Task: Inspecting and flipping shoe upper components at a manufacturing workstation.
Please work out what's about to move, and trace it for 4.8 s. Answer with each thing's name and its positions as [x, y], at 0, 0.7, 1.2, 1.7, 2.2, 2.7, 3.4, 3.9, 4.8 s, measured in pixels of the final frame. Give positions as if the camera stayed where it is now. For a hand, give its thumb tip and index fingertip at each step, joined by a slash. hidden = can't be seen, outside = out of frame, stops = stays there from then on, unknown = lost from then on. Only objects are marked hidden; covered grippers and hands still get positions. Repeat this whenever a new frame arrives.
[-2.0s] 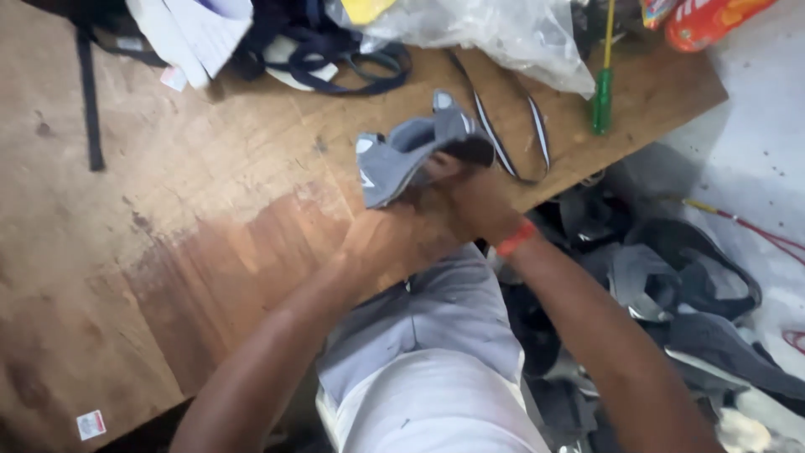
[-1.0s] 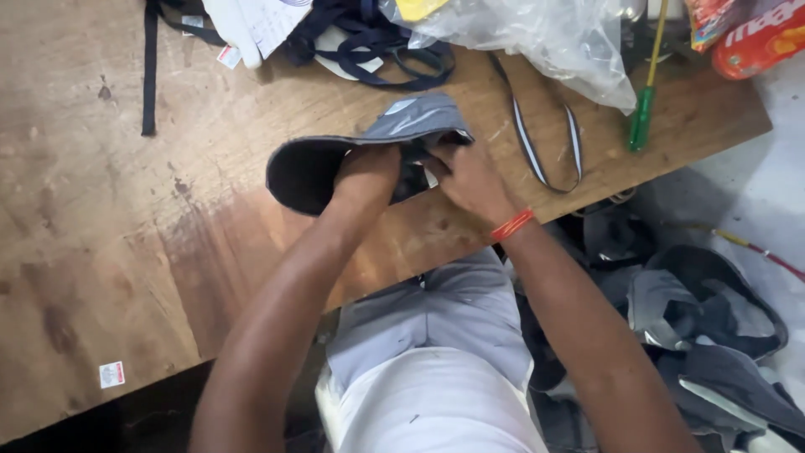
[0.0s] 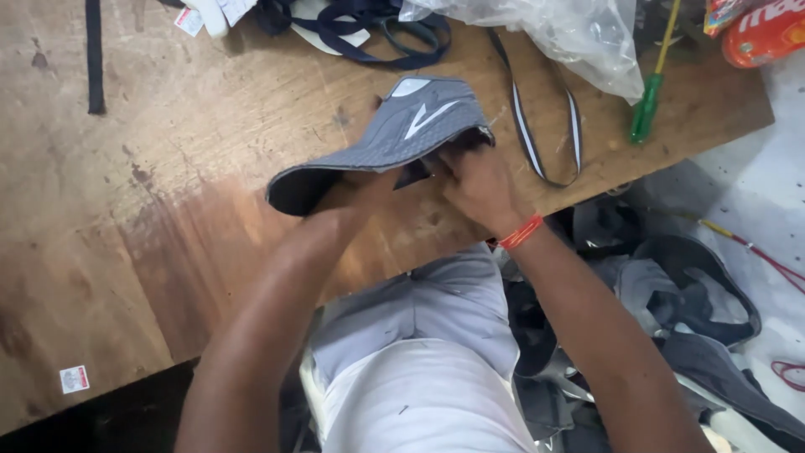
gray shoe upper with white logo: [396, 136] [402, 166] [407, 170] [380, 156] [406, 135] [468, 140] [477, 131] [477, 134] [471, 140]
left hand: [412, 146]/[415, 115] [389, 179]/[392, 153] [407, 201]/[412, 173] [414, 222]/[432, 186] [430, 163]/[405, 115] [415, 154]/[420, 137] [418, 153]/[419, 130] [411, 176]/[428, 140] [429, 209]/[429, 168]
right hand: [438, 165]/[437, 150] [429, 211]/[438, 179] [432, 198]/[425, 169] [437, 171]/[427, 126] [457, 185]/[450, 169] [449, 164]/[429, 132] [426, 156]/[442, 117] [449, 147]/[448, 118] [471, 172]/[456, 151]

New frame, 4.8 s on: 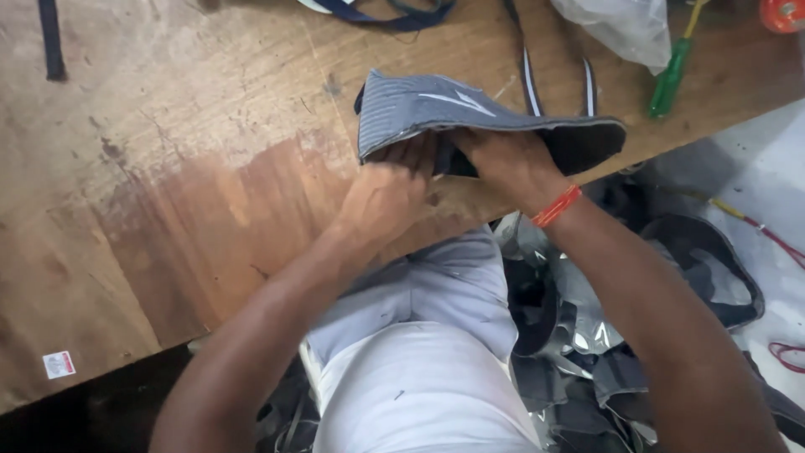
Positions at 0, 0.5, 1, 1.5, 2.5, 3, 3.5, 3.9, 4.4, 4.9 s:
gray shoe upper with white logo: [468, 116] [461, 133] [481, 124] [470, 131] hidden hidden hidden hidden hidden hidden
gray shoe upper with white logo: hidden hidden hidden hidden hidden outside outside outside [429, 146] [439, 229]
left hand: [424, 190]/[423, 146] [461, 211]/[443, 147] [448, 243]/[450, 170] [453, 247]/[441, 191] [435, 12]/outside outside outside outside [417, 250]/[430, 240] [428, 176]/[412, 100]
right hand: [468, 150]/[452, 127] [459, 196]/[441, 172] [477, 138]/[459, 107] [442, 165]/[430, 145] [405, 203]/[403, 175] [435, 200]/[437, 180] unknown

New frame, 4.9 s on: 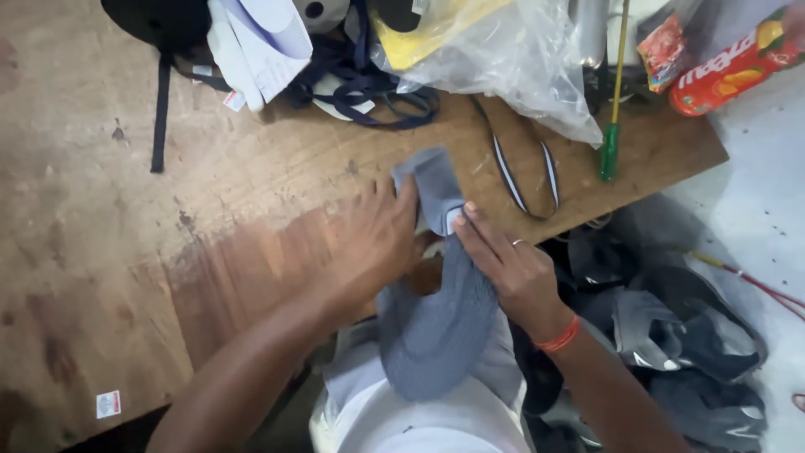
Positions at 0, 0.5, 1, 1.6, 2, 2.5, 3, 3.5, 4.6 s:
gray shoe upper with white logo: [434, 283] [405, 200] [409, 190] [389, 192] [363, 168] [417, 157] [417, 169] [426, 152] [413, 181]
left hand: [423, 239]/[408, 180] [345, 194]/[338, 178] [440, 282]/[433, 258] [401, 244]/[412, 216] [394, 213]/[391, 190] [404, 188]/[401, 181] [426, 241]/[415, 198] [413, 223]/[410, 187] [413, 206]/[412, 191]
right hand: [488, 251]/[463, 218] [472, 208]/[450, 183] [462, 217]/[443, 183] [458, 211]/[444, 199] [398, 215]/[387, 197] [427, 208]/[428, 182] [422, 194]/[432, 189] [430, 180]/[429, 174] [423, 204]/[411, 186]

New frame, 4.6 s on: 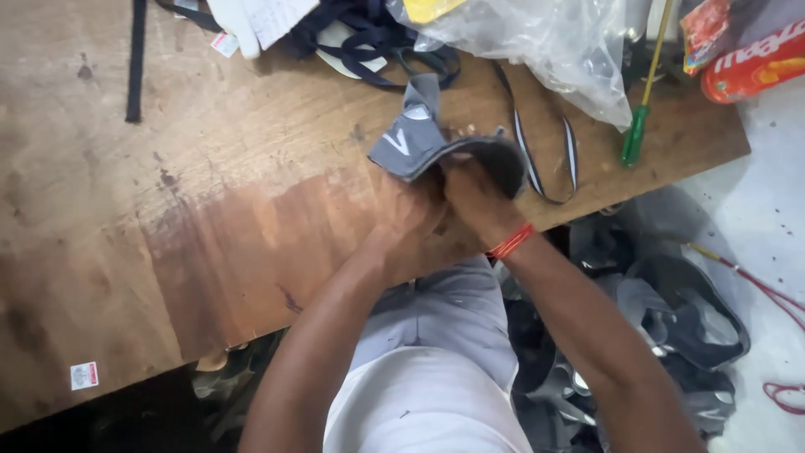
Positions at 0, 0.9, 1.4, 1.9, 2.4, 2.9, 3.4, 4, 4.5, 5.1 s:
gray shoe upper with white logo: [440, 145] [466, 162] [445, 140] [428, 152] [453, 139] [446, 189] [443, 179] [453, 155] [370, 154] [390, 169]
left hand: [440, 174]/[439, 157] [419, 168]/[420, 149] [403, 180]/[412, 164] [416, 209]/[421, 175] [434, 159]/[434, 151] [441, 226]/[455, 183] [443, 256]/[437, 252] [456, 251]/[451, 249] [384, 180]/[389, 167] [394, 183]/[403, 156]
right hand: [451, 172]/[438, 151] [447, 205]/[438, 173] [455, 205]/[445, 171] [445, 202]/[430, 165] [459, 190]/[453, 159] [459, 207]/[436, 177] [463, 219]/[457, 195] [427, 196]/[419, 152] [423, 169]/[419, 159] [431, 207]/[431, 191]

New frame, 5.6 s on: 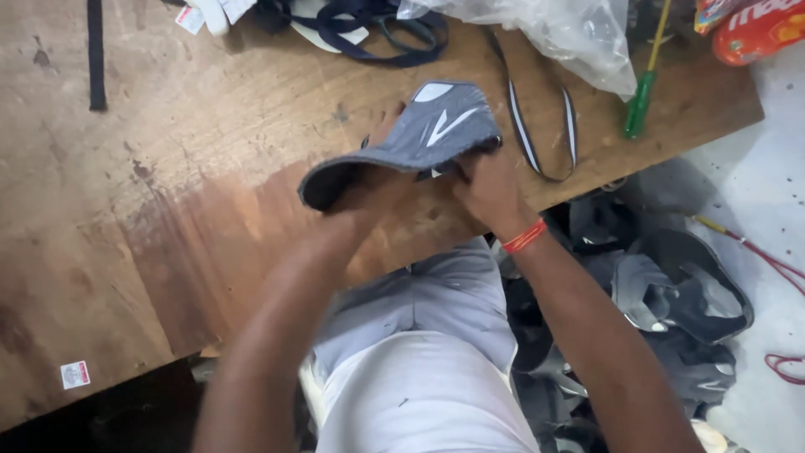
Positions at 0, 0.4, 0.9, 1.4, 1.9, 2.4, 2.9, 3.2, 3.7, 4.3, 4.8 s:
gray shoe upper with white logo: [413, 141] [415, 148] [407, 155] [416, 154] [400, 149] [387, 126] [454, 116] [457, 105] [456, 118] [445, 120] [447, 114]
left hand: [416, 137]/[423, 112] [426, 150]/[434, 118] [399, 177]/[397, 131] [409, 201]/[415, 169] [409, 196]/[416, 165] [411, 168]/[399, 126] [406, 130]/[406, 108] [406, 130]/[410, 120] [408, 139]/[408, 116] [409, 145]/[414, 118] [406, 149]/[408, 126]
right hand: [456, 176]/[448, 155] [446, 184]/[446, 172] [413, 223]/[418, 178] [423, 175]/[413, 151] [425, 190]/[410, 162] [450, 137]/[430, 110] [415, 157]/[408, 119] [424, 118]/[424, 110] [429, 148]/[426, 112] [430, 115]/[424, 92] [425, 117]/[419, 88]

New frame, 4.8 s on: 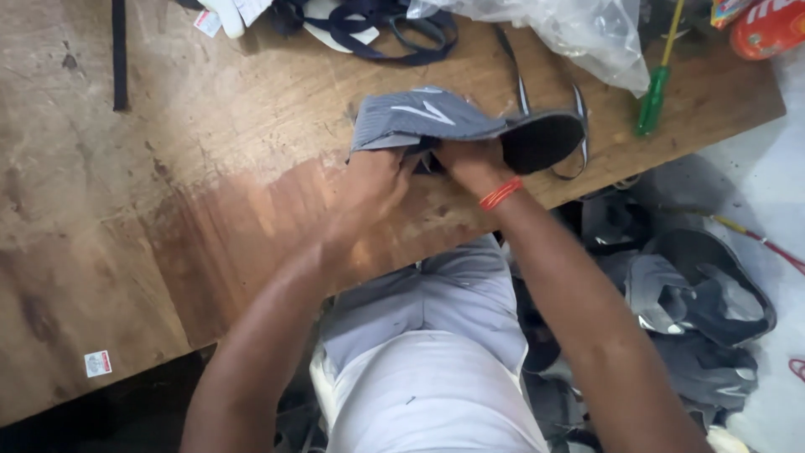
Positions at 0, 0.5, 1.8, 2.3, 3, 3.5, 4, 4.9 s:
gray shoe upper with white logo: [455, 128] [457, 128] [451, 151] [437, 140] [459, 144] [463, 154] [462, 154] [478, 138]
left hand: [415, 161]/[418, 140] [414, 162]/[417, 142] [441, 213]/[428, 169] [448, 218]/[433, 159] [449, 251]/[437, 199] [454, 257]/[437, 196] [410, 194]/[415, 136] [443, 222]/[443, 159]
right hand: [435, 131]/[430, 103] [438, 146]/[440, 116] [452, 184]/[440, 152] [449, 195]/[439, 190] [456, 171]/[442, 151] [435, 171]/[427, 160] [411, 222]/[404, 183] [486, 191]/[484, 152]

